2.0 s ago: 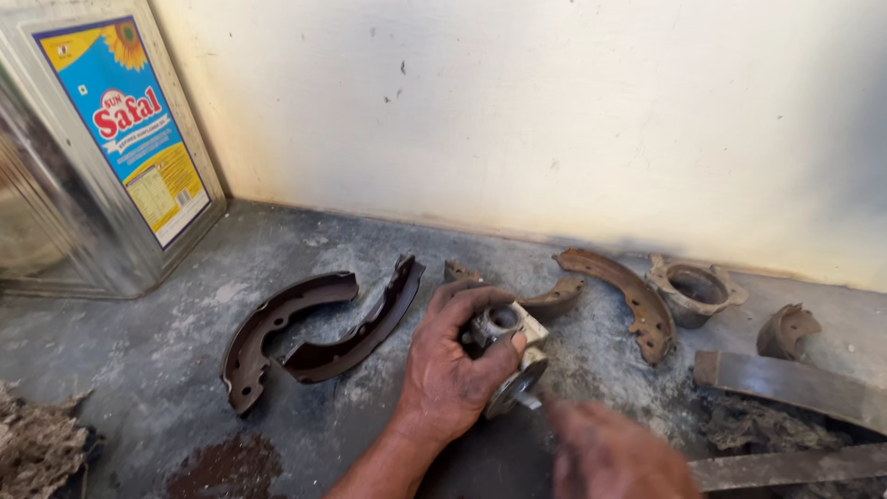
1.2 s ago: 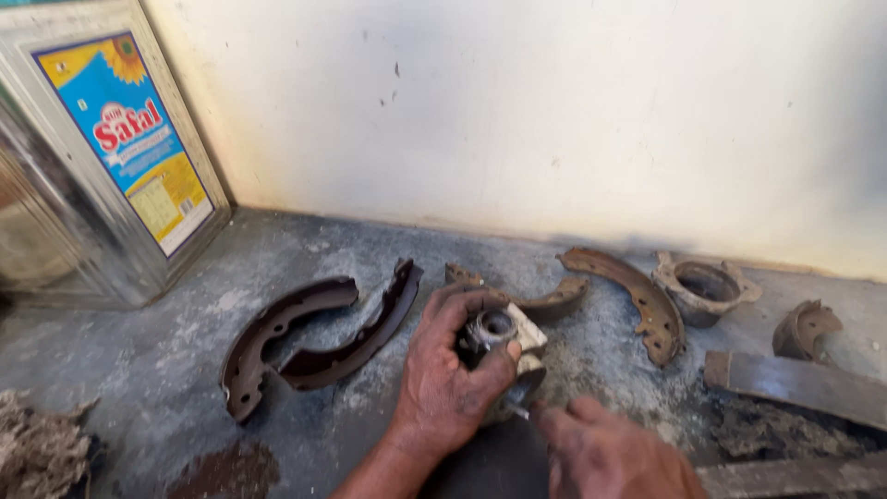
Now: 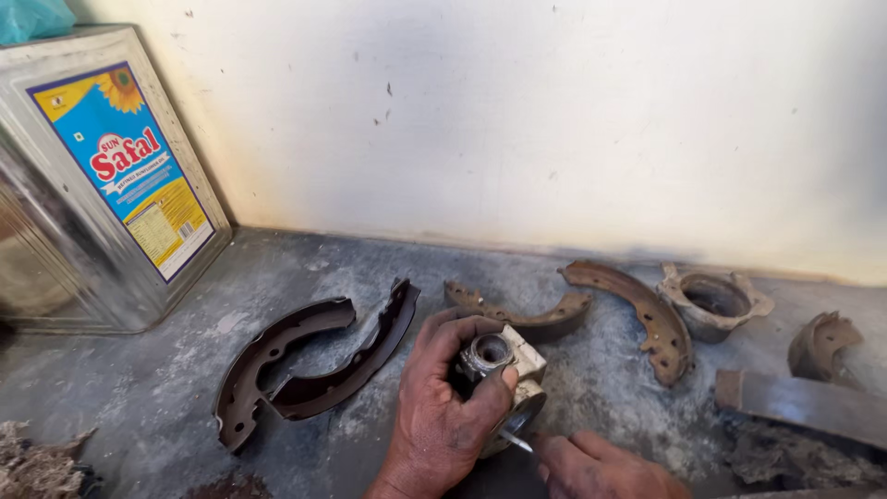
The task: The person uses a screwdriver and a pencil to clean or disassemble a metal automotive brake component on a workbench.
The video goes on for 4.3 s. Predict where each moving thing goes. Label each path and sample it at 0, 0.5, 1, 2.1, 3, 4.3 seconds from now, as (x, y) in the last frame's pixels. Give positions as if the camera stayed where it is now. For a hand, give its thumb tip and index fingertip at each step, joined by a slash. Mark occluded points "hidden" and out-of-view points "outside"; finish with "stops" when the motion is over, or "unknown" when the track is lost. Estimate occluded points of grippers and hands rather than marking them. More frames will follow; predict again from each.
silver metal brake housing: (506, 384) (497, 396) (504, 388) (487, 382) (484, 383) (500, 398)
green-handled screwdriver: (524, 445) (532, 464) (525, 449) (540, 437) (533, 423) (528, 438)
left hand: (512, 371)/(495, 333) (505, 363)/(491, 343) (501, 363)/(491, 333) (455, 339)/(460, 316) (447, 346)/(450, 316) (455, 352)/(463, 324)
right hand: (563, 483)/(540, 459) (561, 494)/(538, 453) (561, 483)/(536, 449) (557, 463)/(554, 429) (558, 461)/(551, 431) (555, 469)/(528, 440)

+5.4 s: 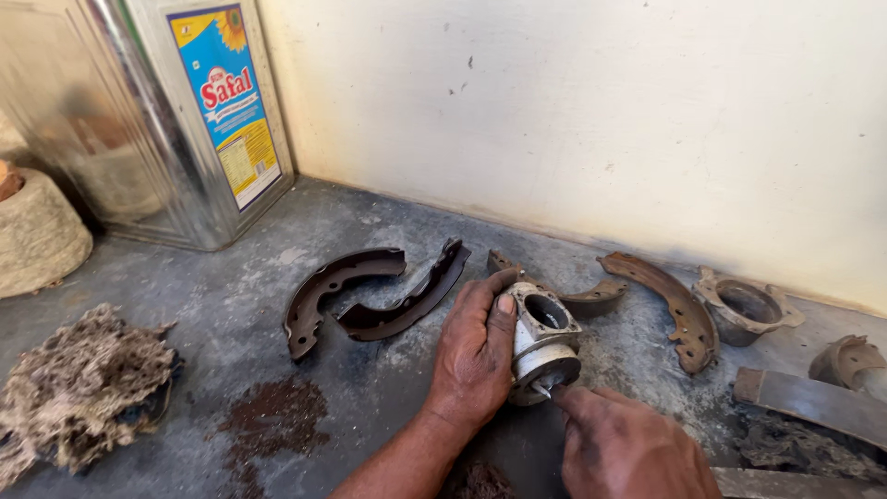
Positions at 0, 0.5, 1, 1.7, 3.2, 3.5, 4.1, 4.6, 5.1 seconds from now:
silver metal brake housing: (541, 342) (543, 346) (545, 344) (547, 346) (545, 343) (549, 341) (516, 351) (535, 336) (535, 335)
green-handled screwdriver: (546, 394) (555, 400) (553, 394) (560, 405) (582, 389) (560, 398) (541, 399) (577, 387) (559, 384)
left hand: (506, 298)/(511, 277) (510, 301)/(511, 278) (511, 299)/(513, 275) (516, 301)/(514, 276) (539, 306)/(514, 276) (533, 305)/(516, 276) (553, 324)/(482, 297) (554, 336)/(513, 276) (550, 339)/(513, 276)
right hand: (584, 427)/(560, 402) (582, 429)/(561, 405) (590, 429)/(568, 401) (587, 430)/(567, 402) (612, 417)/(594, 392) (588, 430)/(580, 393) (591, 438)/(561, 406) (609, 414)/(582, 375) (609, 434)/(577, 402)

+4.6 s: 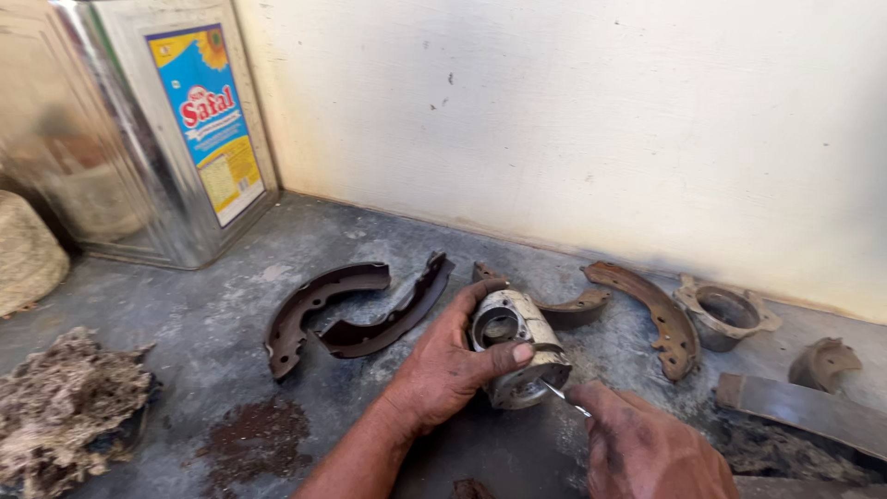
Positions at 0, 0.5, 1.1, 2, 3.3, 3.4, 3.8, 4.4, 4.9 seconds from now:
green-handled screwdriver: (563, 396) (547, 394) (547, 396) (551, 400) (539, 397) (544, 389) (541, 409) (607, 382) (573, 342)
left hand: (535, 346)/(496, 287) (531, 350)/(496, 287) (531, 351)/(496, 288) (533, 351)/(495, 290) (519, 318)/(486, 302) (491, 312)/(467, 290) (473, 305)/(469, 286) (506, 291)/(482, 292) (507, 293)/(492, 294)
right hand: (594, 423)/(568, 384) (596, 443)/(565, 412) (594, 430)/(564, 407) (591, 437)/(564, 410) (569, 433)/(549, 390) (575, 425)/(557, 389) (580, 430)/(558, 413) (640, 412)/(628, 388) (612, 386)/(598, 358)

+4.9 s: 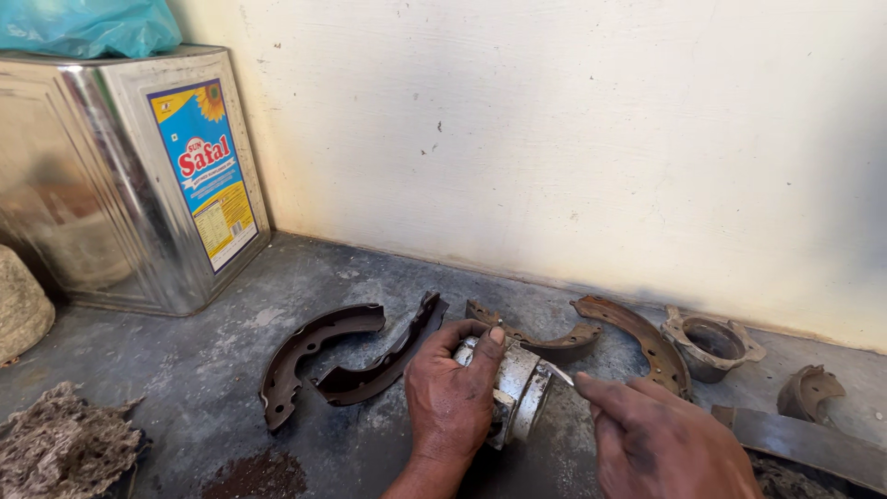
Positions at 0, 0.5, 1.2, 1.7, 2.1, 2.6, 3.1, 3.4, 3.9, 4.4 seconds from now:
silver metal brake housing: (509, 391) (503, 388) (497, 380) (492, 365) (490, 374) (474, 377) (493, 379) (487, 382) (497, 384) (502, 384)
green-handled screwdriver: (565, 377) (545, 369) (530, 363) (524, 364) (519, 380) (487, 390) (494, 393) (496, 402) (526, 418) (506, 399)
left hand: (501, 332)/(485, 331) (492, 326)/(480, 334) (465, 319)/(460, 344) (453, 325)/(456, 342) (450, 339)/(443, 346) (424, 324)/(458, 341) (443, 340)/(471, 369) (437, 339)/(465, 364) (451, 342)/(463, 366) (457, 346)/(465, 369)
right hand: (606, 420)/(591, 392) (590, 410)/(565, 381) (561, 415)/(547, 378) (558, 408)/(541, 377) (541, 438)/(531, 379) (526, 442)/(507, 393) (529, 442)/(509, 400) (534, 441)/(510, 402) (561, 446)/(538, 421) (552, 448)/(526, 401)

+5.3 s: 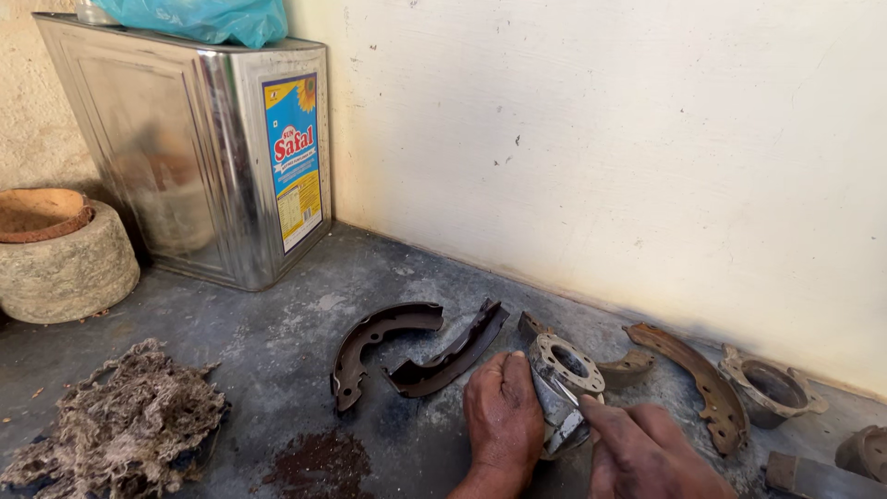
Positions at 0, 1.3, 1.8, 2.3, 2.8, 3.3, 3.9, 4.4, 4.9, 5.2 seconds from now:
green-handled screwdriver: (574, 399) (575, 382) (670, 391) (670, 391) (726, 430) (722, 444) (629, 410) (608, 407) (606, 416) (602, 422)
left hand: (515, 351)/(524, 387) (524, 344)/(531, 379) (535, 344)/(539, 388) (536, 345)/(540, 377) (531, 346)/(545, 384) (549, 330)/(562, 379) (557, 344)/(542, 329) (579, 460)/(548, 343) (587, 460)/(551, 341) (592, 461)/(545, 341)
right hand: (601, 440)/(589, 400) (609, 427)/(596, 392) (631, 401)/(612, 392) (627, 402)/(600, 378) (691, 441)/(651, 418) (668, 439)/(641, 419) (665, 446)/(644, 413) (640, 443)/(624, 418) (640, 451)/(612, 428) (656, 463)/(609, 432)

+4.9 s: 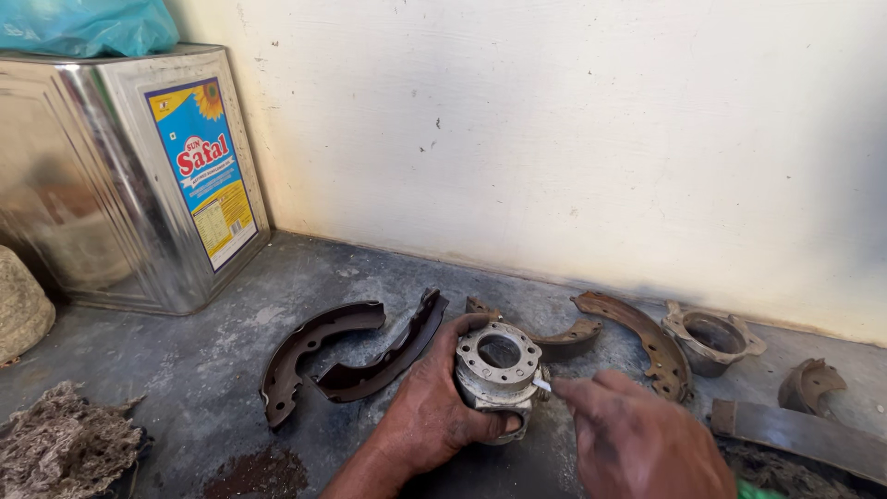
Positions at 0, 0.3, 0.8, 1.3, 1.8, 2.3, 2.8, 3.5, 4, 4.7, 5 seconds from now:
silver metal brake housing: (498, 380) (501, 378) (504, 373) (507, 368) (508, 369) (519, 360) stops
green-handled screwdriver: (546, 385) (544, 392) (537, 399) (545, 388) (551, 385) (549, 385) (562, 384) (567, 381) (547, 402) (559, 393) (554, 396)
left hand: (518, 433)/(481, 320) (524, 434)/(477, 321) (533, 432)/(481, 319) (524, 437)/(479, 319) (544, 435)/(472, 329) (541, 432)/(465, 316) (536, 425)/(485, 313) (542, 420)/(494, 319) (539, 422)/(490, 320) (536, 440)/(497, 313) (547, 427)/(489, 318)
right hand: (581, 415)/(554, 397) (598, 424)/(552, 401) (585, 439)/(556, 398) (591, 429)/(565, 414) (589, 422)/(557, 391) (589, 430)/(565, 387) (598, 421)/(574, 396) (586, 403)/(571, 380) (573, 424)/(559, 415) (580, 416)/(569, 399) (583, 422)/(575, 401)

